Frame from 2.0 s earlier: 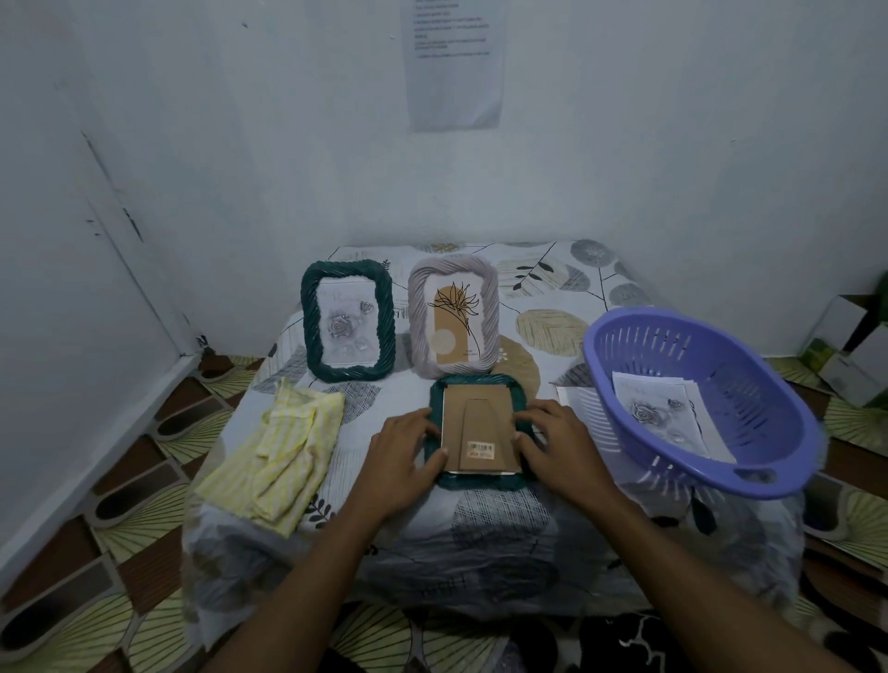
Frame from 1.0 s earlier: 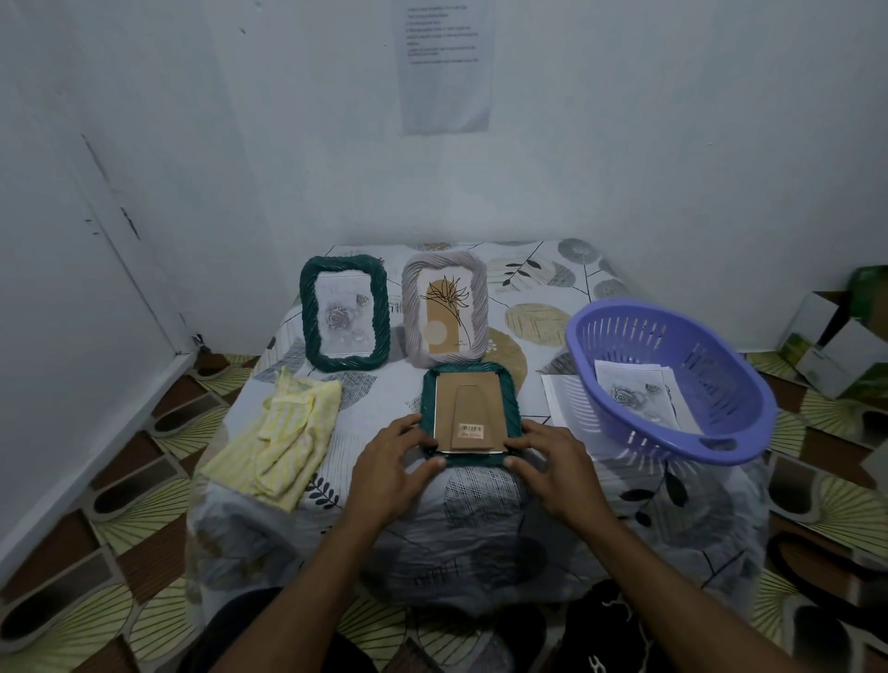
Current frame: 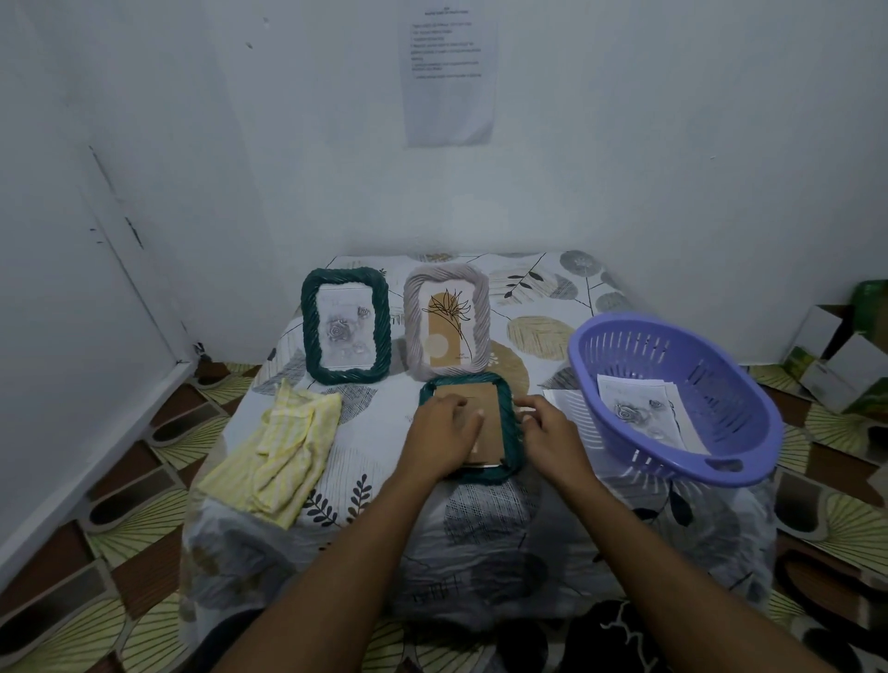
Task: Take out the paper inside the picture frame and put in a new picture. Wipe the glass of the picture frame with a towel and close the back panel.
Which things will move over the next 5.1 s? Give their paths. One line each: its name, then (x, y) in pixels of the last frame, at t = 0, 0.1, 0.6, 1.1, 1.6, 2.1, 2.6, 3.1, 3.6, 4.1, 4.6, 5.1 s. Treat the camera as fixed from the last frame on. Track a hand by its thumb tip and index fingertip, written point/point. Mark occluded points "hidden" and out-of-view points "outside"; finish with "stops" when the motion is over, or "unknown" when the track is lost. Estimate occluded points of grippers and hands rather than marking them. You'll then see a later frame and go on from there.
green picture frame with cat picture: (470, 427) (465, 422) (449, 391) (450, 409) (459, 423) (444, 426) (434, 425) (443, 426) (451, 418) (464, 407) stops
yellow towel: (277, 455) (277, 455) (277, 455) (277, 455) (273, 453) (273, 458) (275, 441) (333, 446) (362, 444) (378, 450) (380, 437) (395, 426)
left hand: (479, 408)/(466, 400) (490, 399)/(465, 393) (432, 371)/(457, 379) (399, 406)/(416, 408) (296, 435)/(286, 431) (308, 444)/(296, 444) (323, 381)/(332, 398) (441, 434)/(442, 389) (466, 452)/(467, 402) (481, 475)/(486, 428) (476, 418)/(475, 376) (470, 395)/(472, 363)
right hand: (529, 412)/(512, 400) (530, 407)/(513, 394) (498, 393)/(498, 380) (501, 387)/(484, 383) (502, 396)/(490, 393) (486, 395)/(474, 393) (474, 391)/(462, 390) (481, 394)/(469, 391) (491, 385)/(477, 367) (509, 382)/(494, 364) (505, 382)/(487, 363) (506, 377)/(487, 360)

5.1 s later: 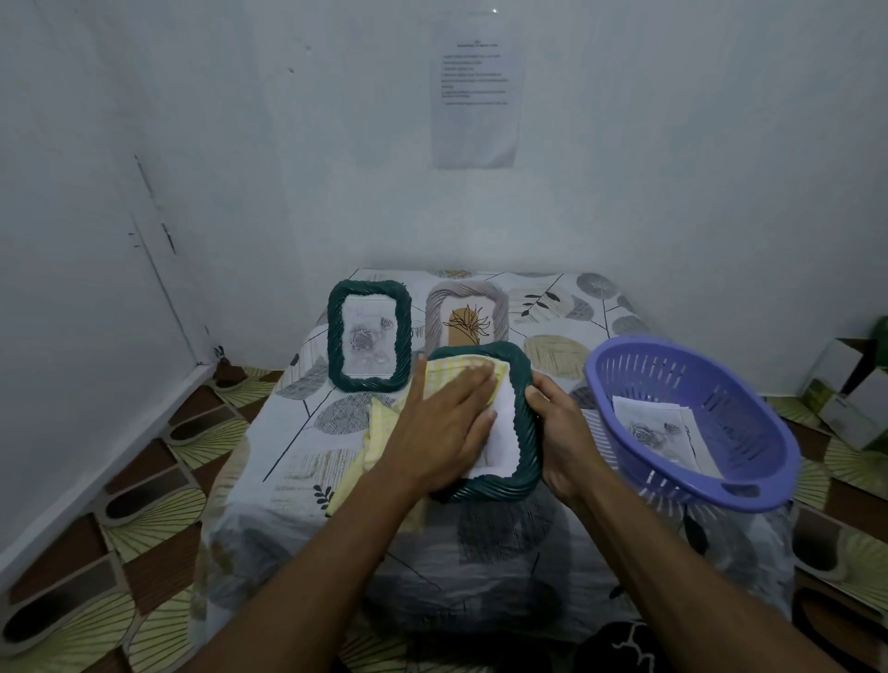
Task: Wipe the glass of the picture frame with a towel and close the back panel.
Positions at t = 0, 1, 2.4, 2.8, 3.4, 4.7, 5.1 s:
green picture frame with cat picture: (481, 422) (491, 410) (483, 418) (514, 403) (487, 402) (535, 348) (558, 289)
yellow towel: (419, 433) (407, 450) (413, 446) (398, 468) (327, 459) (312, 459) (312, 459)
left hand: (491, 407)/(493, 376) (472, 450)/(477, 417) (481, 420)/(467, 371) (442, 447)/(439, 411) (363, 447)/(360, 420) (473, 357)/(479, 379) (477, 418)/(470, 411)
right hand: (525, 392)/(508, 374) (534, 385)/(518, 368) (525, 387)/(509, 370) (564, 382)/(553, 360) (532, 381)/(521, 360) (584, 296)/(561, 301) (604, 250)/(591, 258)

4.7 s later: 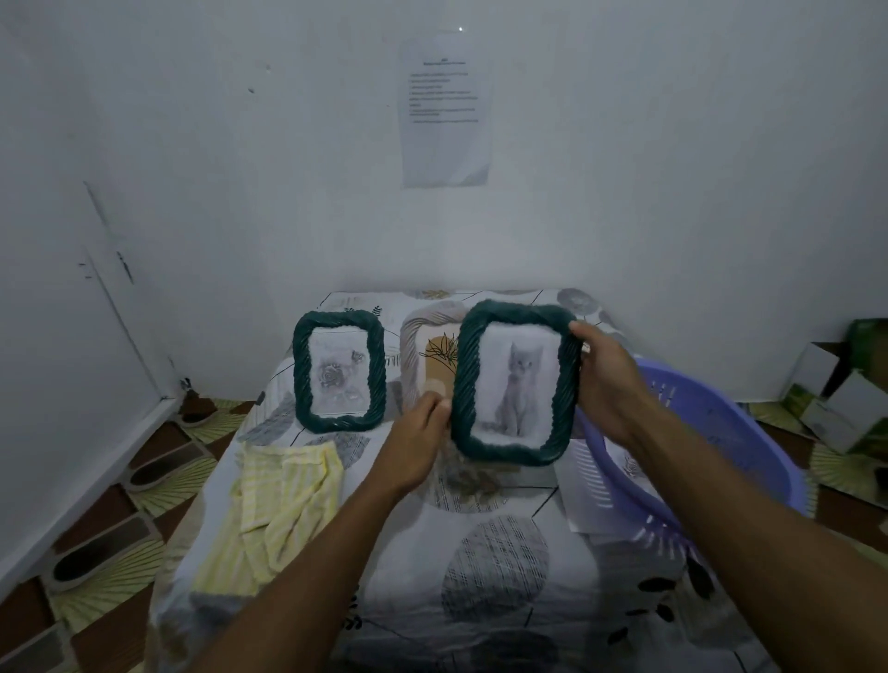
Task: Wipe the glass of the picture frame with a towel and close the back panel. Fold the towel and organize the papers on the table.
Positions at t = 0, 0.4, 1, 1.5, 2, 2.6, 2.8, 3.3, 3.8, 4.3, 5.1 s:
green picture frame with cat picture: (516, 383) (536, 313) (539, 351) (538, 357) stops
yellow towel: (275, 518) (275, 518) (275, 518) (275, 518) (275, 518) (275, 518) (275, 518) (275, 518) (278, 525) (357, 497) (459, 487)
left hand: (450, 395)/(458, 418) (458, 457)/(451, 449) (458, 460)/(450, 442) (459, 461)/(450, 442) (457, 460)/(448, 439) (456, 460)/(446, 441) (451, 461)/(440, 450) (399, 515)/(395, 489) (300, 498)/(284, 515) (324, 409)/(299, 400) (405, 401)/(407, 407)
right hand: (567, 324)/(543, 330) (584, 273)/(571, 282) (572, 308)/(564, 318) (569, 314)/(564, 319) (571, 322)/(562, 313) (583, 307)/(588, 290) (531, 353)/(527, 331) (480, 494)/(475, 481) (422, 517)/(419, 491) (415, 456)/(407, 450) (433, 406)/(436, 407)

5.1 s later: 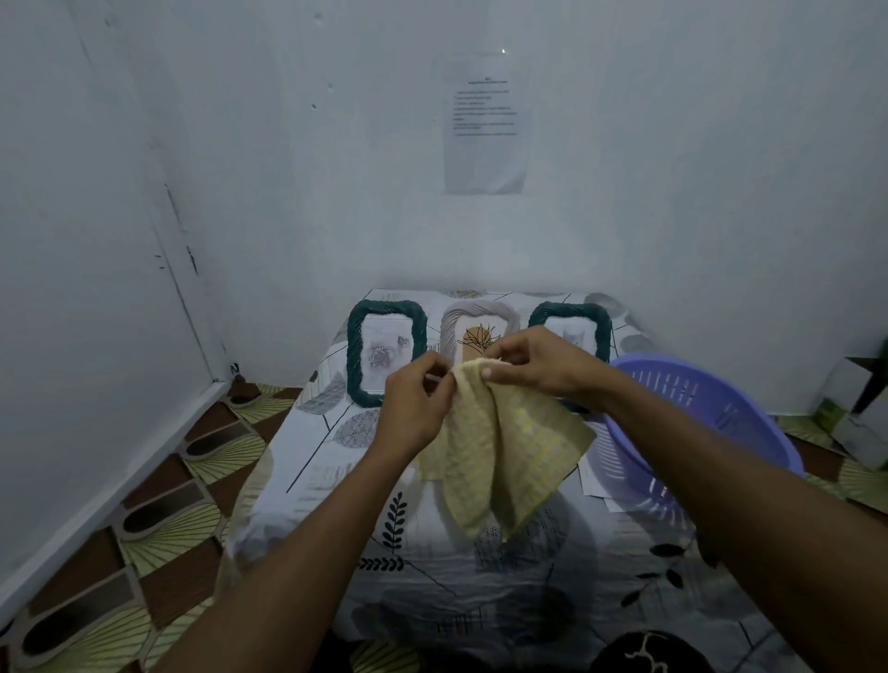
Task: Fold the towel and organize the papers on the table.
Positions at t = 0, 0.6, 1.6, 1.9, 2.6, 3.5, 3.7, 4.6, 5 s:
yellow towel: (497, 444) (505, 412) (512, 422) (517, 424) (495, 422) (483, 417) (481, 397) (474, 411) (485, 405)
left hand: (453, 371)/(455, 376) (426, 371)/(437, 371) (422, 403)/(438, 412) (422, 380)/(456, 389) (418, 376)/(408, 344) (393, 368)/(392, 365) (391, 358)/(393, 349) (481, 343)/(475, 325) (466, 363)/(468, 336)
right hand: (479, 374)/(480, 376) (521, 348)/(532, 353) (523, 357)/(527, 364) (530, 359)/(534, 367) (525, 349)/(532, 360) (552, 370)/(555, 370) (564, 342)/(567, 331) (488, 343)/(489, 336) (488, 338)/(493, 335)

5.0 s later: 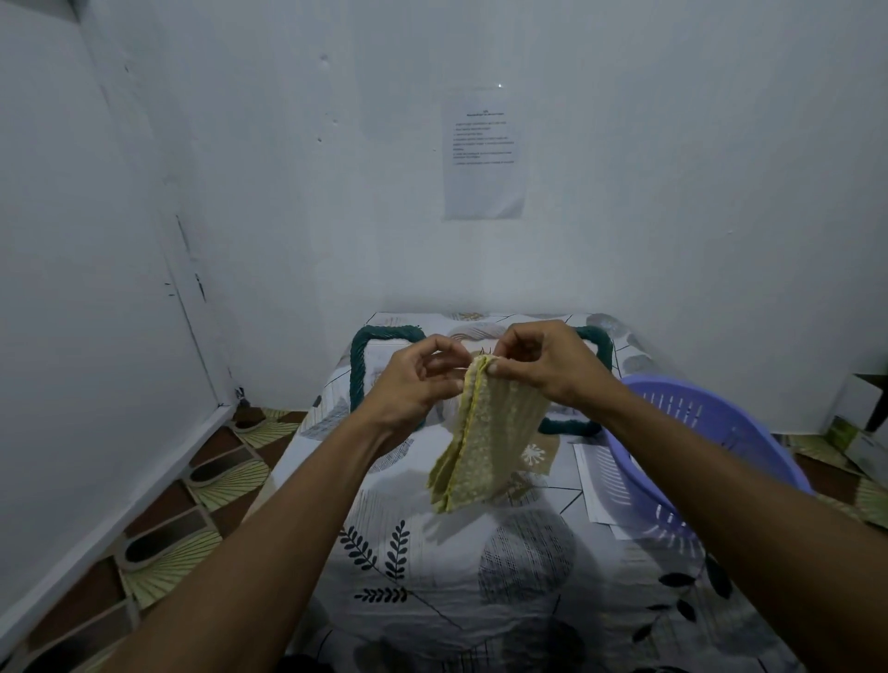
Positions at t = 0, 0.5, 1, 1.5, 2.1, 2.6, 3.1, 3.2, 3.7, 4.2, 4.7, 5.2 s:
yellow towel: (486, 432) (490, 438) (479, 441) (476, 446) (468, 444) (477, 428) (478, 482) (478, 477) (475, 480) (402, 473) (353, 476) (355, 479)
left hand: (466, 390)/(468, 363) (476, 385)/(473, 362) (466, 369)/(471, 368) (460, 361)/(464, 364) (439, 378)/(440, 364) (435, 410)/(436, 414) (438, 451)/(436, 454) (437, 449)/(436, 450) (436, 463)/(441, 437) (398, 446)/(405, 437) (342, 466)/(334, 449) (341, 474)/(339, 454)
right hand: (487, 365)/(492, 362) (487, 368)/(493, 365) (488, 376)/(491, 371) (472, 374)/(478, 370) (512, 392)/(511, 388) (511, 412)/(515, 423) (503, 458)/(510, 463) (501, 457)/(508, 453) (497, 453)/(502, 451) (421, 456)/(430, 437) (367, 475)/(372, 457) (374, 472)/(374, 459)

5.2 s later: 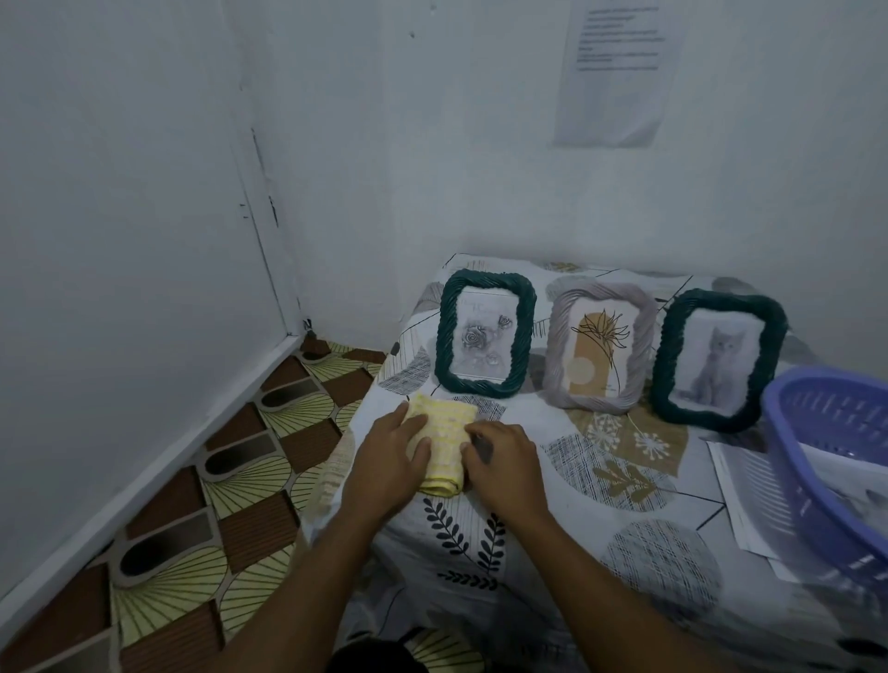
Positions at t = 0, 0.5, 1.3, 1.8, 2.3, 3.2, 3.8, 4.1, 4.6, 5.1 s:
stack of white papers: (759, 506) (759, 506) (768, 510) (791, 501) (714, 433) (669, 450) (691, 439) (667, 443) stops
purple plastic basket: (846, 480) (846, 480) outside outside outside outside stops
left hand: (427, 439)/(423, 414) (523, 439)/(517, 420) (786, 516)/(724, 470) (788, 516)/(765, 450) (705, 436)/(716, 408) (640, 448)/(645, 431) (636, 446)/(646, 430) (682, 445)/(677, 422) (640, 427)/(665, 415) (657, 419)/(662, 404)
right hand: (466, 443)/(465, 426) (595, 430)/(579, 412) outside outside outside (716, 461)/(695, 433) (720, 461)/(709, 438) (689, 483)/(659, 425) (715, 433)/(708, 402) (718, 432)/(700, 408)

